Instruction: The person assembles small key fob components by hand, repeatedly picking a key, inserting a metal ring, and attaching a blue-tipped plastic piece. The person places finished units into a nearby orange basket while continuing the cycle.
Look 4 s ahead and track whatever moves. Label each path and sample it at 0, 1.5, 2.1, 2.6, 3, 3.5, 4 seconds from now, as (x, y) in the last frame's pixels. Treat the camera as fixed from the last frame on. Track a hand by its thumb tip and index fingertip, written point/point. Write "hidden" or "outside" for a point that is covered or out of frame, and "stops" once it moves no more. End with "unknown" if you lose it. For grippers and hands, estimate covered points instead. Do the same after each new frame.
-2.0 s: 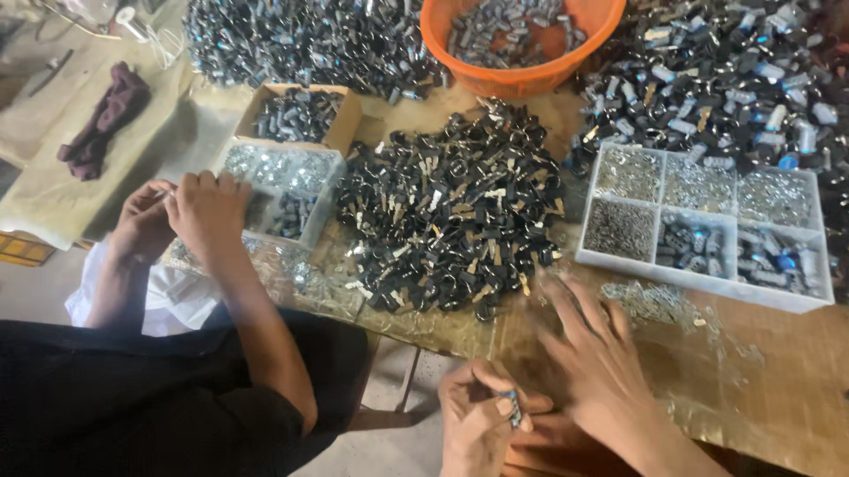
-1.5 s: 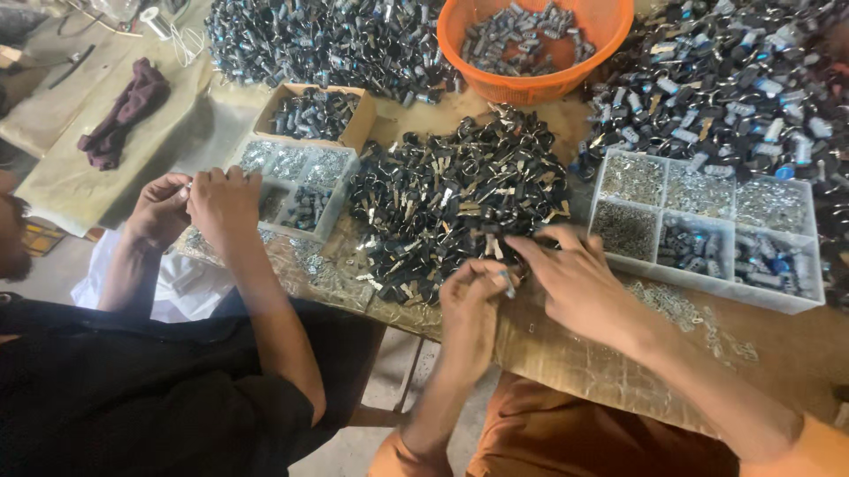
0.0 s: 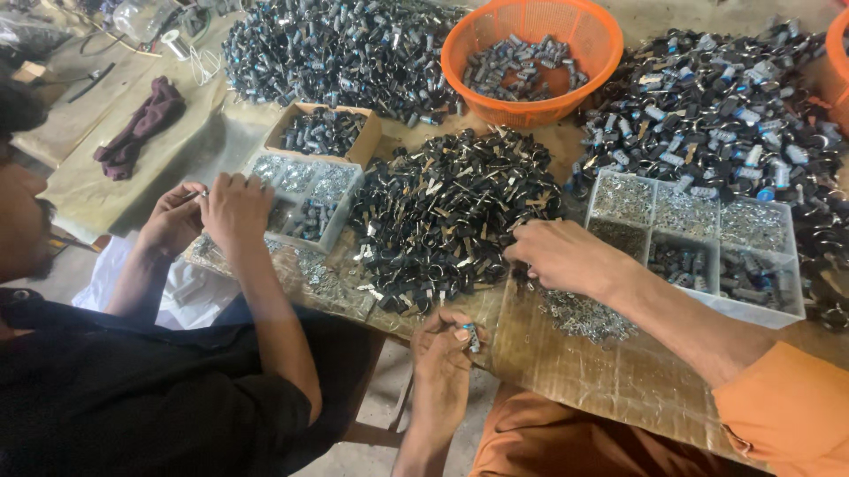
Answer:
blue-tipped lock cylinder: (471, 337) (478, 352) (499, 386) (513, 393) (513, 393) (516, 397) (492, 400)
left hand: (462, 332)/(464, 326) (467, 348)/(471, 339) (391, 325)/(396, 317) (365, 309)/(366, 306) (384, 321)/(382, 312) (500, 389)/(506, 381) (483, 392)/(486, 384)
right hand: (536, 274)/(516, 257) (534, 241)/(539, 227) (591, 276)/(555, 270) (583, 280)/(558, 271) (580, 273)/(543, 255) (564, 280)/(522, 267) (589, 329)/(553, 308)

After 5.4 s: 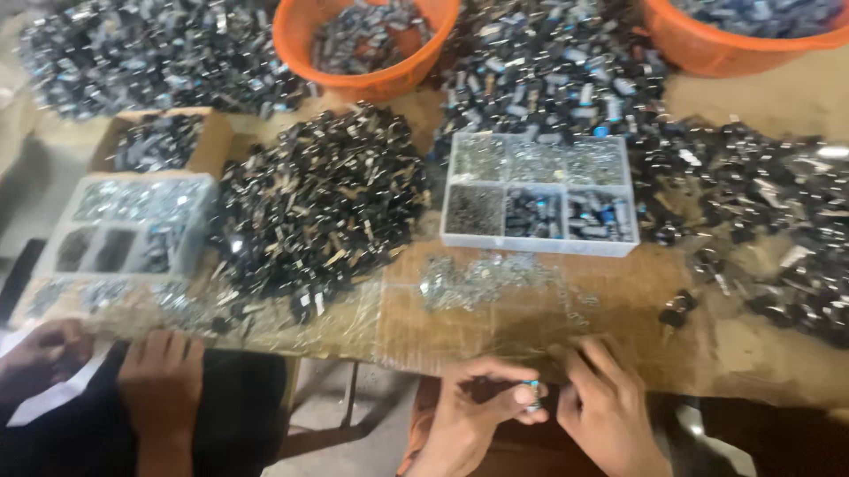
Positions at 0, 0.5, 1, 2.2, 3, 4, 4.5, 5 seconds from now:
blue-tipped lock cylinder: (532, 395) (517, 389) (491, 394) (401, 380) (447, 376) (537, 434) (495, 390) (509, 385)
left hand: (527, 392)/(529, 379) (511, 381)/(515, 371) (489, 390)/(492, 377) (399, 380)/(397, 368) (440, 380)/(442, 360) (540, 455)/(543, 432) (492, 398)/(492, 376) (499, 390)/(504, 369)
right hand: (580, 379)/(570, 354) (597, 388)/(605, 352) (584, 385)/(579, 351) (457, 374)/(447, 330) (492, 233)/(496, 228) (559, 447)/(562, 449) (528, 375)/(510, 306) (560, 402)/(557, 382)

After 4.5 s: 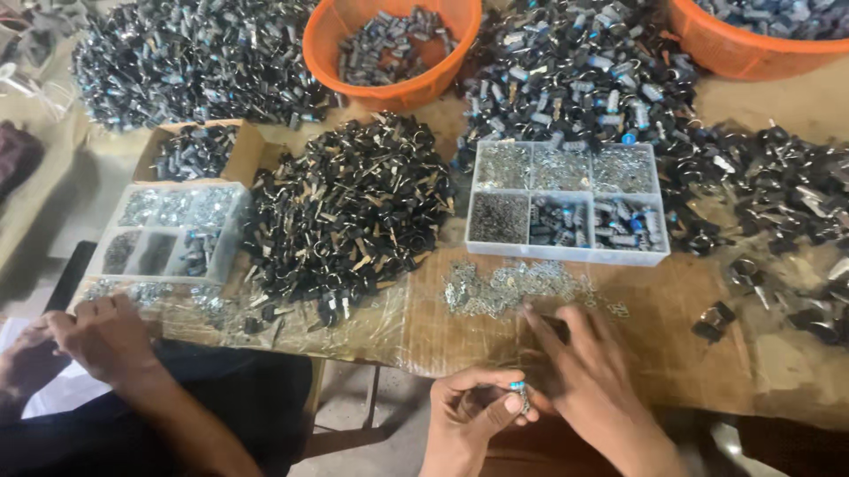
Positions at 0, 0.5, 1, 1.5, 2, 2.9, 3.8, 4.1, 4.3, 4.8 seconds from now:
blue-tipped lock cylinder: (521, 396) (536, 392) (518, 386) (513, 394) (512, 411) (510, 395) (518, 393) (522, 391) (537, 432) (530, 406)
left hand: (519, 405)/(519, 382) (526, 397)/(531, 376) (511, 392)/(512, 375) (519, 405)/(507, 387) (510, 408)/(510, 393) (504, 398)/(505, 376) (515, 401)/(516, 378) (524, 404)/(522, 384) (537, 435)/(534, 418) (535, 422)/(532, 401)
right hand: (554, 383)/(537, 314) (587, 410)/(585, 390) (542, 396)/(543, 372) (529, 395)/(529, 379) (538, 397)/(540, 392) (580, 391)/(573, 381) (543, 395)/(537, 386) (547, 398)/(543, 395) (540, 428)/(549, 412) (547, 420)/(548, 410)

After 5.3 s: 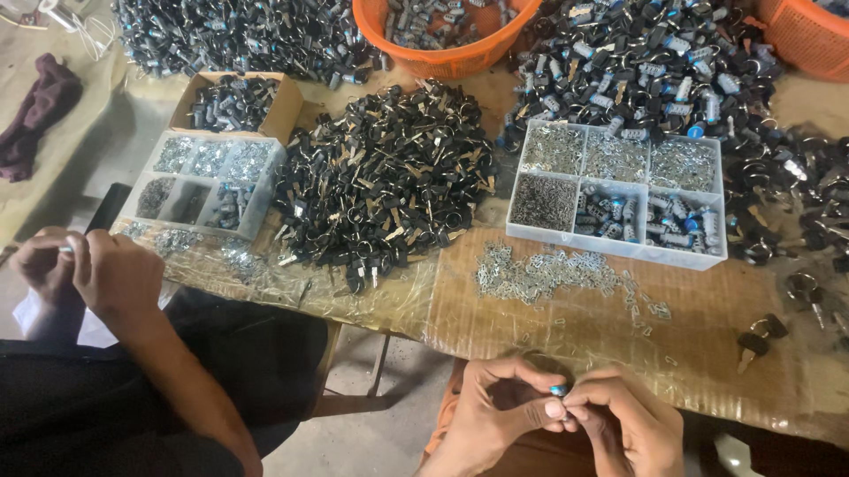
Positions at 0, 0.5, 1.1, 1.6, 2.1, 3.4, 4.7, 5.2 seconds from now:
blue-tipped lock cylinder: (558, 395) (548, 425) (555, 394) (530, 391) (560, 385) (614, 414) (572, 377) (579, 380)
black-headed keys on a ring: (759, 338) (759, 338) (759, 338) (759, 338) (759, 338) (759, 338) (617, 389) (615, 389)
left hand: (557, 405)/(557, 389) (547, 432)/(547, 410) (552, 401)/(553, 380) (536, 391)/(537, 377) (556, 396)/(559, 368) (387, 299)/(392, 286) (523, 367)/(530, 358) (579, 386)/(562, 371)
right hand: (577, 400)/(578, 400) (556, 414)/(566, 389) (575, 395)/(573, 391) (577, 390)/(578, 358) (603, 400)/(597, 384) (650, 432)/(647, 422) (663, 417)/(647, 385) (644, 398)/(639, 385)

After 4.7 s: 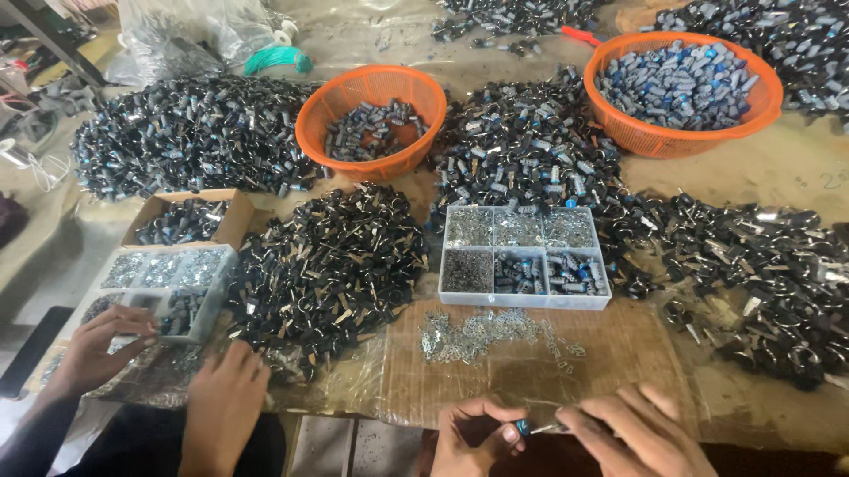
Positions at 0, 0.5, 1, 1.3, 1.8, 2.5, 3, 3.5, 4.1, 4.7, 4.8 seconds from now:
blue-tipped lock cylinder: (523, 428) (535, 434) (537, 424) (557, 370) (590, 282) (634, 166) stops
black-headed keys on a ring: (557, 428) (560, 431) hidden hidden hidden (659, 163) stops
left hand: (468, 417)/(472, 407) (526, 432)/(510, 422) (532, 421)/(504, 405) (500, 427)/(505, 383) (524, 271)/(524, 263) (456, 217)/(469, 225) (444, 236)/(456, 219) (455, 243)/(463, 229) stops
right hand: (591, 441)/(570, 413) (575, 429)/(568, 417) (559, 432)/(558, 419) (600, 422)/(592, 392) (639, 395)/(623, 358) (488, 279)/(483, 273) (477, 247)/(469, 238) (477, 242)/(475, 225) (476, 236)/(492, 224) (475, 240)/(487, 235) (474, 237)/(484, 231)

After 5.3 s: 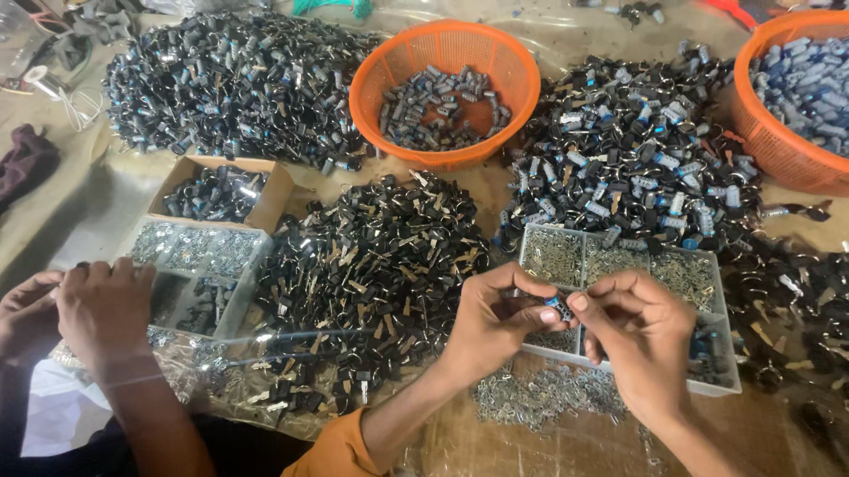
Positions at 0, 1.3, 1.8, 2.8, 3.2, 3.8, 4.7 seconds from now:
blue-tipped lock cylinder: (558, 309) (548, 306) (550, 308) (555, 314) (556, 315) (556, 311) (522, 413)
left hand: (553, 312)/(551, 295) (546, 311)/(555, 294) (546, 311)/(552, 296) (549, 318)/(560, 298) (550, 318)/(562, 297) (550, 322)/(555, 297) (508, 415)/(520, 404)
right hand: (580, 300)/(585, 296) (568, 302)/(579, 281) (567, 298)/(578, 293) (569, 313)/(578, 290) (573, 318)/(586, 279) (572, 315)/(583, 292) (835, 352)/(820, 319)

